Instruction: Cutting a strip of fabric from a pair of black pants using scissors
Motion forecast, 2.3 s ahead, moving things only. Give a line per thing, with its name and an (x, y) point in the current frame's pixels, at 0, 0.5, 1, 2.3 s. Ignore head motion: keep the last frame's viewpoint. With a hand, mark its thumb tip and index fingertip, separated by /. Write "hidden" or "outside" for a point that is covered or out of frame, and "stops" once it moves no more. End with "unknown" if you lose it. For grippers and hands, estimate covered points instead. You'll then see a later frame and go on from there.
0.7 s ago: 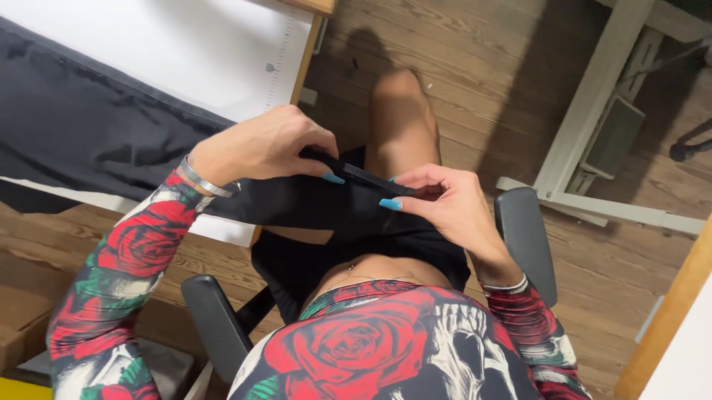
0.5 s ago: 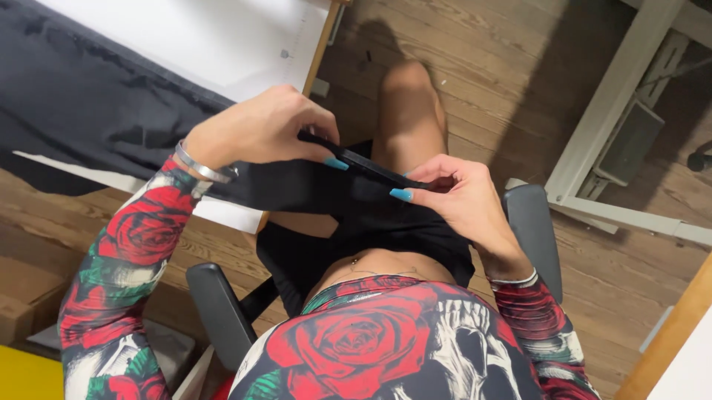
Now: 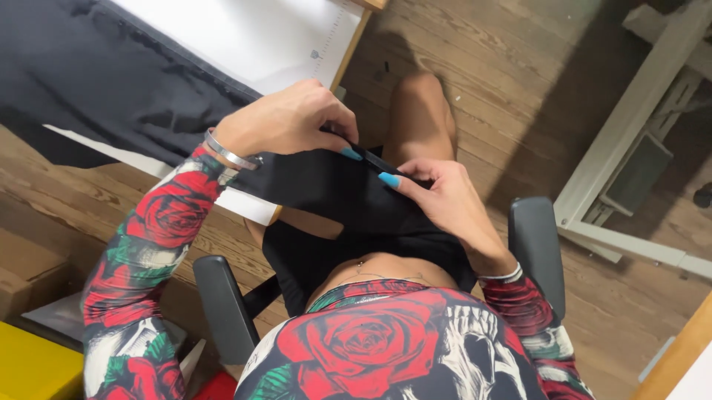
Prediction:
black pants: (145, 91) (191, 140) (191, 136) (269, 166)
left hand: (348, 151)/(350, 147) (232, 214)/(226, 234) (304, 142)/(259, 100) (396, 192)/(372, 190)
right hand: (389, 182)/(389, 179) (377, 188)/(379, 200) (386, 187)/(396, 193) (409, 201)/(417, 204)

